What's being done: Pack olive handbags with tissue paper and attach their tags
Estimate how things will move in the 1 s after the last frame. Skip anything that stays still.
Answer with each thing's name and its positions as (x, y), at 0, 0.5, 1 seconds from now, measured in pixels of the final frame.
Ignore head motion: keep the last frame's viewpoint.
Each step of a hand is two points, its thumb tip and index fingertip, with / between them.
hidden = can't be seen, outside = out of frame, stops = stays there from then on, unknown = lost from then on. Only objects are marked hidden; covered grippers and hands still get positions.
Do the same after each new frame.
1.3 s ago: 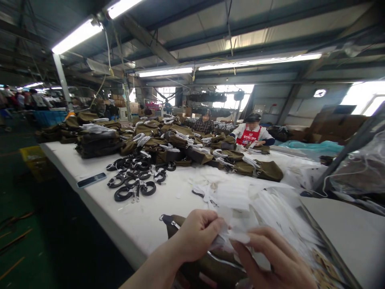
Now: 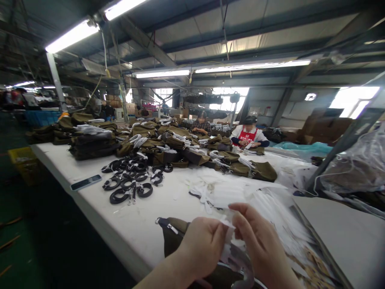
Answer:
olive handbag with wrapped handles: (208, 261) (211, 264) (222, 276)
white tissue paper strip: (228, 228) (236, 222) (250, 230)
left hand: (227, 224)/(220, 248) (228, 225)/(222, 253) (250, 239)/(246, 255)
right hand: (233, 215)/(228, 216) (244, 203)/(249, 220) (258, 213)/(261, 228)

